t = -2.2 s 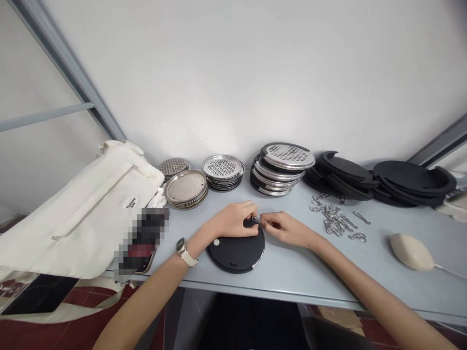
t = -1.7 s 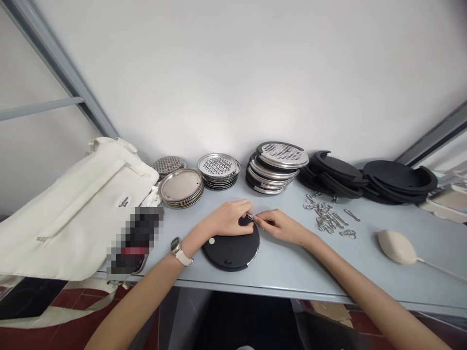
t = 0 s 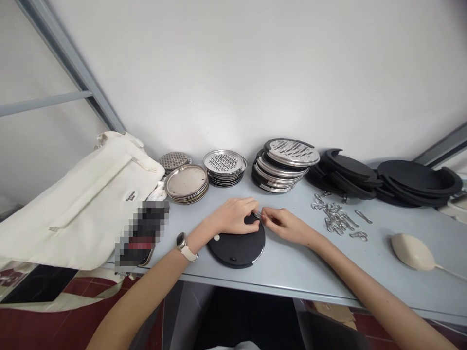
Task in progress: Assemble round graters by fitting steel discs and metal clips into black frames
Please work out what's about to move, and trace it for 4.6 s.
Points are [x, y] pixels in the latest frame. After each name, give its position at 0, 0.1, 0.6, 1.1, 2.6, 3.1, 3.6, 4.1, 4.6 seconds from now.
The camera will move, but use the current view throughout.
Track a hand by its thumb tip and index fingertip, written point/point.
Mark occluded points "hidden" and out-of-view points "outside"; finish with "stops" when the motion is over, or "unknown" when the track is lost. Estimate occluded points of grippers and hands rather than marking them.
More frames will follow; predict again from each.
small metal clip: [259, 214] [259, 215] [258, 214] [257, 215] [258, 215] [258, 216] [257, 219] [259, 219] [261, 226]
left hand: [257, 222]/[253, 217] [257, 222]/[253, 217] [257, 222]/[255, 217] [257, 223]/[253, 217] [256, 224]/[253, 217] [256, 224]/[254, 217] [257, 226]/[255, 219] [257, 227]/[256, 221] [259, 231]/[260, 225]
right hand: [264, 220]/[272, 226] [265, 221]/[271, 226] [261, 217]/[263, 224] [261, 217]/[270, 227] [261, 219]/[271, 227] [261, 220]/[267, 230] [263, 222]/[264, 231] [264, 226]/[265, 232] [267, 232]/[265, 239]

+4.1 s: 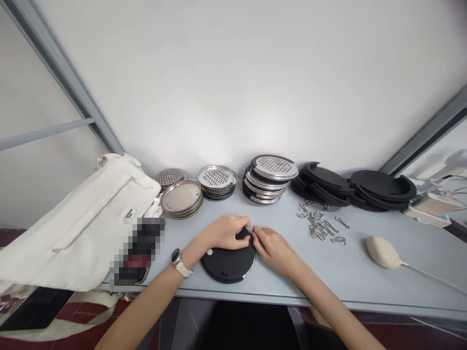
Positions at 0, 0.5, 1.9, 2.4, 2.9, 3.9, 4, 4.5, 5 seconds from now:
right hand: [255, 236]/[256, 242] [257, 242]/[257, 249] stops

